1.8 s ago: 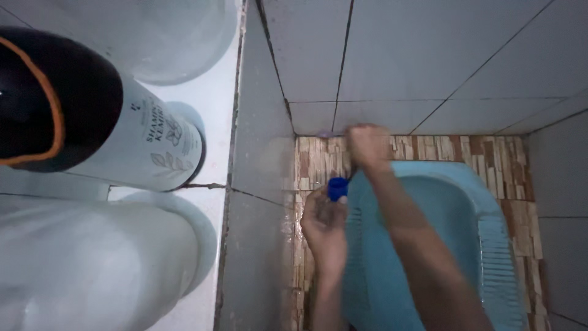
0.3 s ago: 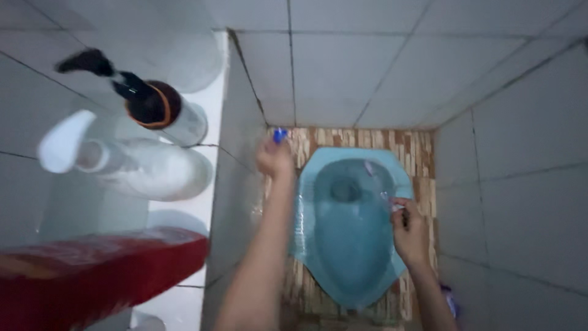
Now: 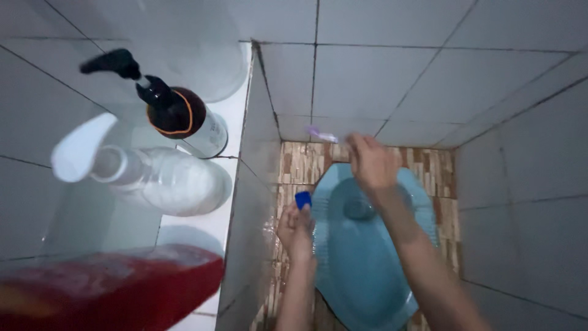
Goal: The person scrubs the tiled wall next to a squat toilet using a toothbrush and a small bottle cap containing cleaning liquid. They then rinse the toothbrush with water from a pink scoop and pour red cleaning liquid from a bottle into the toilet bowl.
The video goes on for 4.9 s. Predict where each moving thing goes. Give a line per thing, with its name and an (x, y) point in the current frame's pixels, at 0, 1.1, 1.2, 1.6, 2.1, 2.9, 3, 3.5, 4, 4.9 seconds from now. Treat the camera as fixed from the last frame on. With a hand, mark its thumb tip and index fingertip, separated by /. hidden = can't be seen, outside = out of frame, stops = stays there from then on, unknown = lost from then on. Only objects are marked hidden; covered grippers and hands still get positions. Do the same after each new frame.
clear toothbrush with purple head: (338, 140) (310, 130) (310, 135) (315, 142) (322, 144) (303, 144) (304, 145) (306, 132) (347, 122) outside
small dark blue bottle cap: (303, 200) (309, 208) (309, 205) (307, 202) (308, 199) (311, 196) (310, 194) (307, 196) (309, 198) (342, 324)
left hand: (308, 208)/(300, 202) (309, 214)/(305, 207) (309, 211)/(305, 206) (309, 208)/(304, 202) (309, 203)/(304, 198) (311, 199)/(307, 194) (311, 199)/(308, 196) (308, 199)/(303, 193) (309, 206)/(303, 196) outside/(320, 322)
right hand: (353, 149)/(351, 140) (322, 136)/(314, 128) (320, 138)/(312, 130) (324, 145)/(318, 138) (330, 147)/(330, 146) (313, 146)/(309, 145) (314, 151)/(311, 150) (315, 141)/(309, 134) (360, 132)/(357, 126) outside

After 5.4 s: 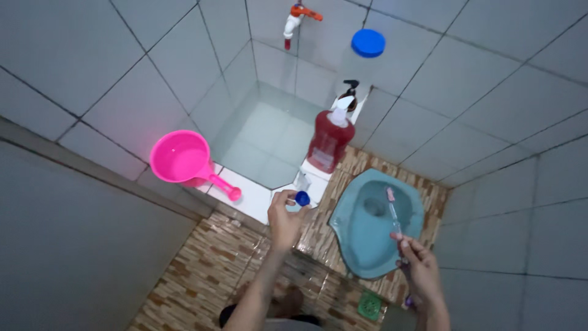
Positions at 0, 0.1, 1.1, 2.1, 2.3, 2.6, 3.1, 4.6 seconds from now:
clear toothbrush with purple head: (396, 223) (387, 221) outside outside outside outside outside (352, 327)
small dark blue bottle cap: (302, 198) (290, 198) (299, 187) stops
left hand: (309, 207)/(298, 193) (296, 208)/(287, 194) (309, 263)/(304, 248) outside outside outside outside outside/(348, 330)
right hand: (403, 241)/(394, 236) (393, 240)/(385, 235) outside outside outside outside outside outside

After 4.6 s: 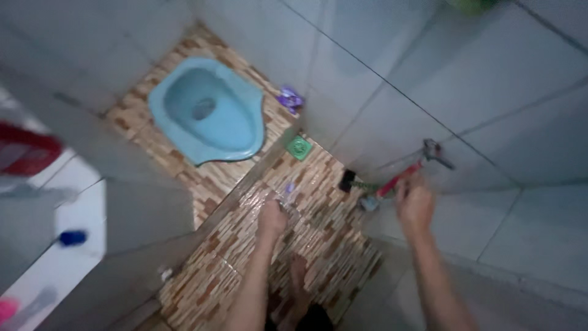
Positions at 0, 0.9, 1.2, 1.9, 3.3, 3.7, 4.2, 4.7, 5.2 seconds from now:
clear toothbrush with purple head: (283, 200) outside outside outside outside outside outside outside outside
pink plastic water scoop: outside outside outside outside outside outside (138, 306) (112, 290) (92, 307)
left hand: (288, 206)/(287, 204) outside outside outside outside outside outside outside outside
right hand: (402, 181)/(405, 175) outside outside outside (121, 302)/(129, 301) (139, 305)/(143, 303) (177, 277)/(180, 275) (152, 274)/(158, 275) (162, 273)/(166, 262)

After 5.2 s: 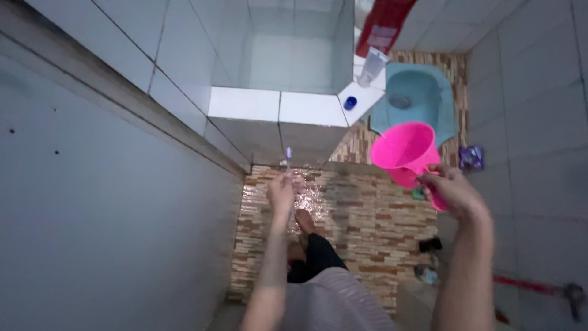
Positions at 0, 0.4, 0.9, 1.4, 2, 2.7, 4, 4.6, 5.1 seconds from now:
clear toothbrush with purple head: (288, 170) (276, 121) (252, 132) (251, 139) (276, 119) (346, 75) (324, 82) stops
small dark blue bottle cap: (350, 103) (350, 103) (350, 103) (350, 103) (350, 103) (350, 103) (341, 87) (346, 93) (354, 90)
pink plastic water scoop: (406, 154) (308, 45) (308, 81) (289, 50) (378, 110) (406, 128) (415, 81) (405, 101) (431, 117)
left hand: (290, 174)/(295, 170) (279, 125)/(285, 124) (253, 136)/(260, 133) (252, 144)/(256, 139) (275, 123)/(281, 121) (359, 100)/(347, 84) (337, 102)/(327, 90) (342, 104)/(331, 94) (346, 102)/(332, 90)
right hand: (422, 175)/(420, 171) (314, 70)/(318, 66) (312, 97)/(312, 98) (314, 65)/(312, 61) (400, 150)/(396, 145) (416, 164)/(417, 158) (413, 110)/(417, 105) (405, 131)/(408, 124) (425, 138)/(427, 135)

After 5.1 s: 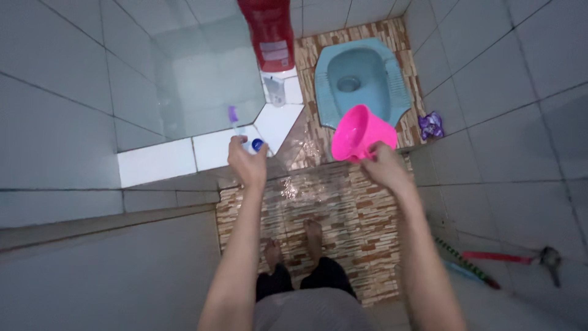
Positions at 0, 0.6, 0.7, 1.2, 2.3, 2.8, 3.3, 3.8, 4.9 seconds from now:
clear toothbrush with purple head: (238, 132) (240, 134) (240, 135) (232, 142) (142, 152) (135, 140) (126, 101) (259, 78) (315, 73)
small dark blue bottle cap: (258, 145) (257, 140) (257, 140) (261, 144) hidden hidden (253, 131) stops
pink plastic water scoop: (364, 134) (353, 92) (362, 92) (354, 45) (218, 76) (197, 93) (169, 36) (385, 51) (352, 1)
left hand: (266, 144)/(246, 139) (268, 144)/(250, 139) (267, 145)/(249, 141) (261, 148)/(242, 144) (159, 148)/(152, 149) (150, 140)/(144, 141) (143, 101)/(144, 100) (274, 85)/(271, 87) (327, 81)/(322, 81)
right hand: (363, 160)/(366, 153) (361, 120)/(362, 109) (362, 117)/(365, 107) (347, 87)/(350, 74) (230, 99)/(229, 92) (211, 89)/(213, 100) (240, 65)/(226, 70) (421, 101)/(415, 91) (357, 25)/(354, 17)

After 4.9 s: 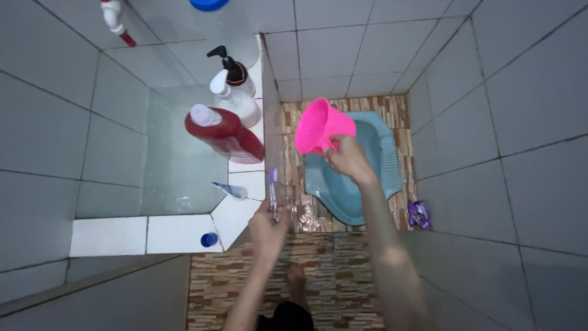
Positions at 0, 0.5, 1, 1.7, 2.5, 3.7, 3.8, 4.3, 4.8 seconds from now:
clear toothbrush with purple head: (274, 199) (268, 190) (269, 179) (263, 178) (147, 50) (159, 97) (148, 122) (147, 223) (106, 254)
pink plastic water scoop: (324, 128) (304, 93) (291, 47) (325, 67) (347, 128) (329, 56) (332, 62) (302, 128) (154, 166)
left hand: (284, 211)/(281, 207) (282, 199)/(277, 198) (280, 188)/(277, 184) (277, 189)/(272, 186) (165, 49)/(163, 51) (170, 102)/(177, 101) (152, 124)/(163, 123) (143, 224)/(158, 215) (103, 261)/(113, 251)
right hand: (326, 152)/(326, 140) (313, 115)/(313, 105) (288, 65)/(295, 57) (318, 80)/(319, 83) (348, 127)/(344, 128) (305, 88)/(315, 81) (307, 88)/(317, 87) (299, 202)/(293, 186) (171, 194)/(171, 183)

